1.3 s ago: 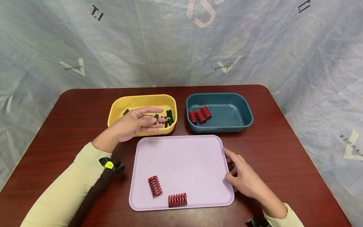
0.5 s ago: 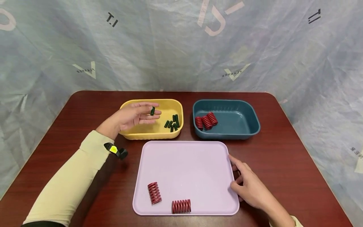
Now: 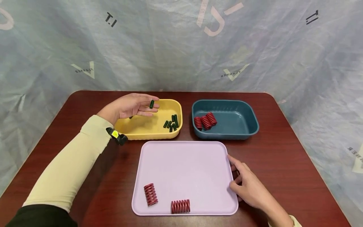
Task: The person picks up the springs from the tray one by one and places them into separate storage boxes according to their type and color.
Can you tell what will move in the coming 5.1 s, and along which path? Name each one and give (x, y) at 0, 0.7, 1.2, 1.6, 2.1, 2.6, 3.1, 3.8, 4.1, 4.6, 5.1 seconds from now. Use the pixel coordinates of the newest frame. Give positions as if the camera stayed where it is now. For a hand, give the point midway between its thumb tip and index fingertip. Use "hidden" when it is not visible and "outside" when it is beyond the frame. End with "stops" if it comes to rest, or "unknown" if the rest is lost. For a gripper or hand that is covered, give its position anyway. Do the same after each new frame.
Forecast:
small dark green spring: (151, 104) (159, 110) (162, 116) (170, 114) stops
left hand: (155, 100) (163, 106) (163, 109) (158, 105) (146, 111) (139, 147) (140, 162) stops
right hand: (230, 170) (230, 170) (231, 170) (231, 170) (231, 170) (231, 170) (232, 170) (231, 169) (229, 165) (215, 164) (193, 190)

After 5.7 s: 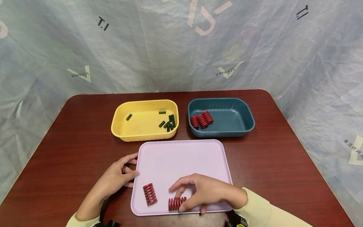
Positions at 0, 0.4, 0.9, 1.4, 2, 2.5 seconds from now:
large red spring: (178, 204) (179, 206) (184, 196) (195, 175) (213, 120) (215, 109)
right hand: (175, 202) (174, 209) (180, 196) (194, 173) (213, 119) (213, 106)

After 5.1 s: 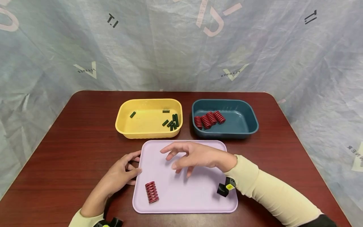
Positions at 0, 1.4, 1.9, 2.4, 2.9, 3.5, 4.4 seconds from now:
large red spring: (152, 192) (152, 192) (149, 195) (154, 189) (169, 168) (192, 133) (213, 100)
right hand: (168, 160) (146, 196) (147, 200) (153, 189) (169, 167) (191, 132) (211, 95)

